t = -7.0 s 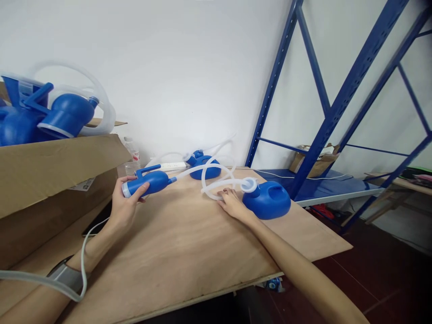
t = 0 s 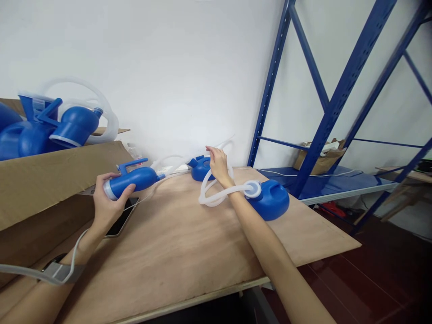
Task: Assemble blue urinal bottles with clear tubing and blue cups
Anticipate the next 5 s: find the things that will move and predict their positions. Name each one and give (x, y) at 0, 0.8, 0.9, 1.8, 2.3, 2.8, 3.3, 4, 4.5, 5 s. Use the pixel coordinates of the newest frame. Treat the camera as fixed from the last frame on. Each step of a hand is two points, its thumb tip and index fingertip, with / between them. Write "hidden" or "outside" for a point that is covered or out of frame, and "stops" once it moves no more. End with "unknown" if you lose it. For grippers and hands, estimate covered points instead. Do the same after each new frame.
blue cup with handle: (134, 181) (129, 178) (133, 181) (145, 187) (146, 186) (149, 187) (148, 187) (141, 183) (142, 183) (135, 182)
clear tubing with cap: (207, 188) (205, 187) (203, 186) (202, 184) (202, 182) (202, 182) (202, 182) stops
left hand: (135, 185)/(119, 177) (132, 183)/(113, 175) (136, 185)/(116, 176) (145, 190)/(129, 180) (147, 191)/(130, 180) (150, 193)/(133, 181) (150, 193)/(133, 182) (141, 185)/(125, 178) (144, 187)/(127, 178) (137, 186)/(119, 178)
right hand: (211, 151)/(204, 147) (208, 154)/(199, 149) (208, 154)/(200, 150) (207, 159)/(200, 153) (213, 154)/(209, 150) (215, 150)/(211, 148) (212, 151)/(211, 150) (209, 158)/(206, 153) (211, 154)/(210, 152) (208, 152)/(203, 150)

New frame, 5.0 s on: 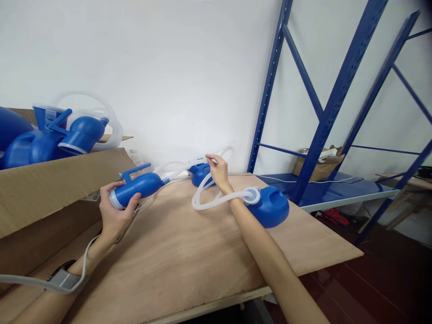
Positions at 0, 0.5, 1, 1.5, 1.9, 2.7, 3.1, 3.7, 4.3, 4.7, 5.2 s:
blue cup with handle: (138, 188) (147, 192) (145, 190) (148, 190) (149, 190) (152, 193) (163, 196) (160, 194) (153, 190) (129, 181) (144, 189)
blue urinal bottle: (269, 207) (269, 207) (269, 207) (269, 207) (269, 207) (269, 207) (269, 207) (269, 207) (255, 201) (249, 188) (245, 181)
clear tubing with cap: (200, 191) (200, 190) (195, 197) (193, 200) (194, 201) (192, 202) (193, 199) (193, 197) (189, 193) (194, 191) (196, 195)
left hand: (139, 192)/(122, 184) (148, 198)/(132, 186) (147, 196)/(128, 184) (150, 196)/(132, 186) (150, 196)/(133, 186) (155, 202)/(136, 191) (151, 209)/(155, 208) (160, 205)/(151, 197) (157, 200)/(138, 191) (135, 190)/(107, 185) unknown
right hand: (209, 158)/(204, 157) (210, 158)/(207, 160) (188, 168)/(185, 171) (178, 180)/(178, 170) (179, 180)/(176, 176) (179, 180)/(173, 179) (181, 183)/(174, 183) (181, 186)/(175, 175) (245, 211)/(256, 189) unknown

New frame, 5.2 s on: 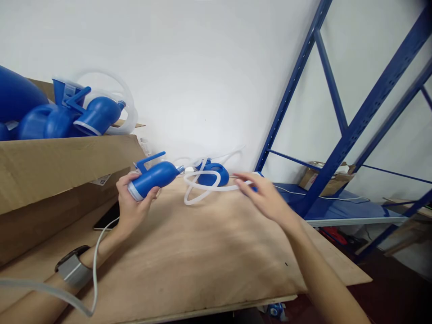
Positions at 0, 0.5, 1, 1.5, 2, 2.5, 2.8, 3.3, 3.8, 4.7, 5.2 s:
blue cup with handle: (152, 180) (168, 193) (181, 198) (183, 199) (186, 200) (184, 205) (184, 203) (188, 201) (190, 198) (177, 191) (189, 202)
clear tubing with cap: (204, 195) (199, 200) (228, 187) (238, 188) (251, 189) (258, 191) (258, 192) (267, 190) (275, 189) (231, 192) (226, 203)
right hand: (237, 182)/(233, 173) (202, 194)/(203, 182) (204, 194)/(198, 194) (202, 199)/(197, 202) (203, 199)/(198, 204) (200, 201)/(196, 210) (202, 200)/(197, 206) (205, 196)/(197, 199) (207, 193)/(198, 195) (213, 256)/(198, 233) (254, 197)/(255, 191)

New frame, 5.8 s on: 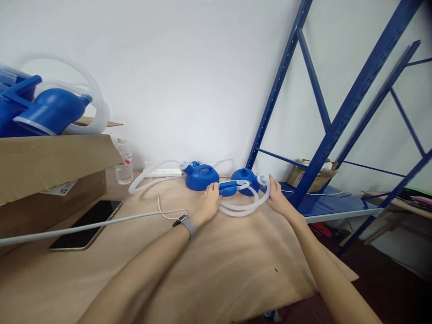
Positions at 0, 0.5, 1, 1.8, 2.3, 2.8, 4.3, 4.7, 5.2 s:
blue cup with handle: (227, 188) (236, 188) (237, 182) (251, 215) stops
clear tubing with cap: (241, 205) (241, 192) stops
blue urinal bottle: (203, 178) (203, 178) (203, 178) (195, 191) (206, 223) (204, 227) stops
clear tubing with cap: (146, 173) (146, 173) (146, 173) (121, 158) (90, 204) (88, 188) (126, 183) (118, 192) (117, 190)
left hand: (218, 196)/(219, 189) (216, 198)/(225, 192) (150, 205)/(167, 198) (136, 182)/(130, 158) (169, 198)/(164, 193) (170, 212)/(174, 186) (170, 195)/(167, 197) (176, 216)/(160, 215) (172, 215)/(161, 216)
right hand: (263, 196)/(268, 176) (228, 211)/(222, 196) (229, 192)/(229, 178) (184, 178)/(184, 177) (177, 201)/(179, 190) (174, 217)/(180, 199) (167, 225)/(176, 206) (169, 222)/(178, 206) (169, 221)/(177, 207)

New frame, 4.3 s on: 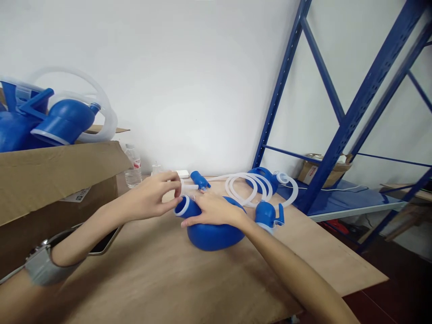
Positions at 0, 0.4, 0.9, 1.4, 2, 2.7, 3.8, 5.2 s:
blue urinal bottle: (215, 228) (215, 228) (214, 228) (215, 226) (214, 226) (214, 227) (205, 226) (188, 195)
clear tubing with cap: (138, 187) (132, 197) (131, 195) (133, 196) (133, 197) (136, 197) (140, 189) (140, 189)
blue cup with handle: (199, 180) (199, 180) (199, 180) (199, 180) (199, 180) (199, 180) (199, 180) (217, 209)
left hand: (182, 198)/(178, 199) (189, 218)/(173, 217) (185, 218)/(175, 219) (187, 216)/(175, 217) (188, 219)/(173, 215) (186, 218)/(172, 217) (185, 221)/(192, 200) (212, 221)/(209, 187)
right hand: (181, 227)/(188, 207) (182, 224)/(189, 208) (182, 223)/(189, 208) (181, 223)/(190, 207) (182, 222)/(192, 207) (180, 222)/(191, 207) (200, 194)/(204, 193) (206, 220)/(208, 193)

